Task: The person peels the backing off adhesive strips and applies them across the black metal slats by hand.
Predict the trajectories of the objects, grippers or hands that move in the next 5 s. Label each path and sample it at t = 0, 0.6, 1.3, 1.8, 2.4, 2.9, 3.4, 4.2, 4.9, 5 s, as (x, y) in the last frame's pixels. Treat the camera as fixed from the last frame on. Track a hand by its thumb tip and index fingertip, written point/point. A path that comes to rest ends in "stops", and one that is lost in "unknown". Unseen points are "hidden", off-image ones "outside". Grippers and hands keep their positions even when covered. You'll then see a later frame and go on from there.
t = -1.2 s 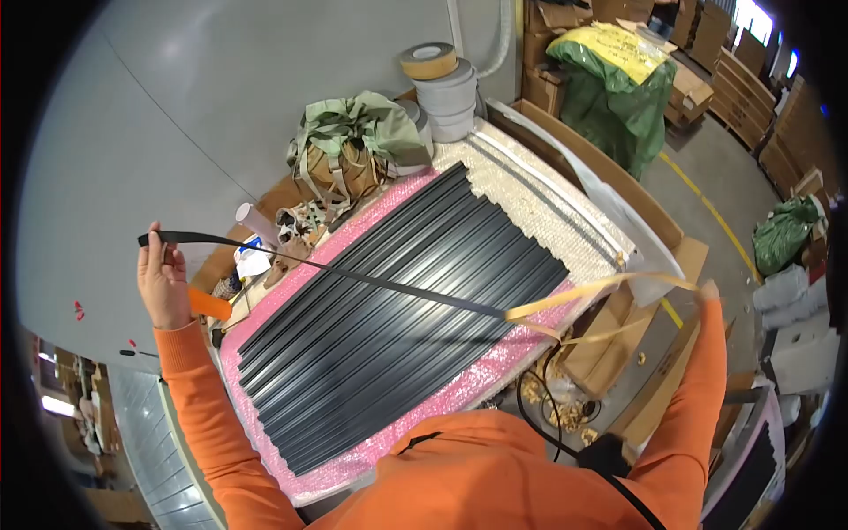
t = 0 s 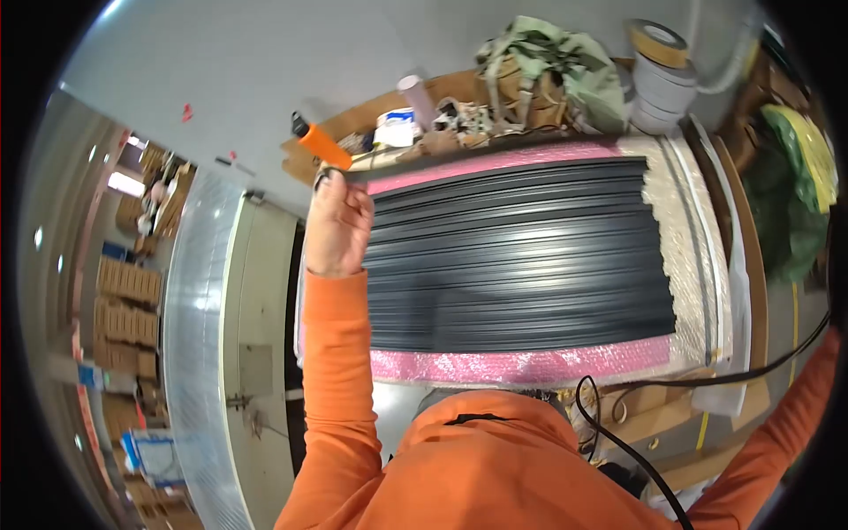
black adhesive strip with tan backing: (530, 142) (409, 265) (400, 248) (400, 249) (399, 250) (400, 251) (399, 251) (404, 253) (416, 250) (416, 250)
left hand: (335, 189)/(338, 182) (315, 280)/(312, 282) (323, 264)/(323, 267) (323, 263)/(325, 266) (323, 264)/(325, 267) (323, 265)/(325, 268) (323, 263)/(325, 267) (322, 267)/(321, 270) stops
right hand: (825, 187)/(817, 168) (548, 245)/(551, 254) (510, 237)/(513, 243) (510, 235)/(514, 241) (511, 235)/(515, 240) (513, 235)/(518, 240) (513, 233)/(518, 240) (503, 233)/(507, 238) stops

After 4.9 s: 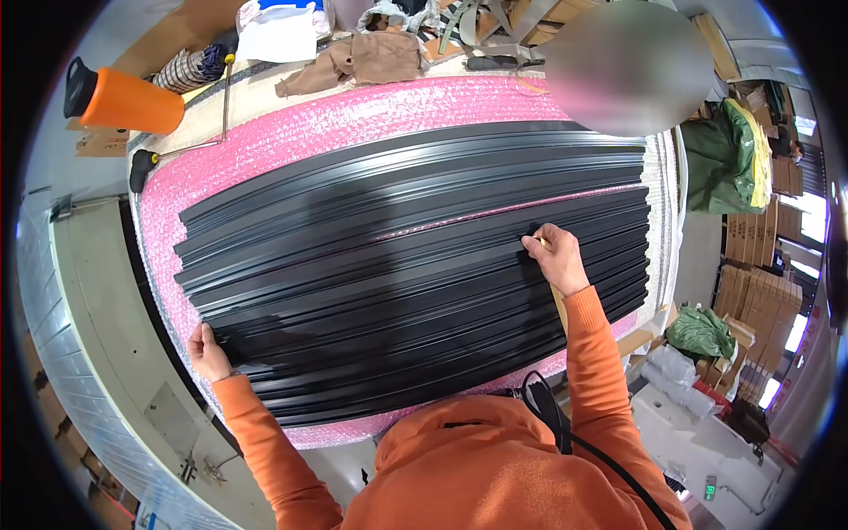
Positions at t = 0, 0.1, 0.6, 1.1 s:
black adhesive strip with tan backing: (368, 272) (368, 272) (366, 271) (354, 286)

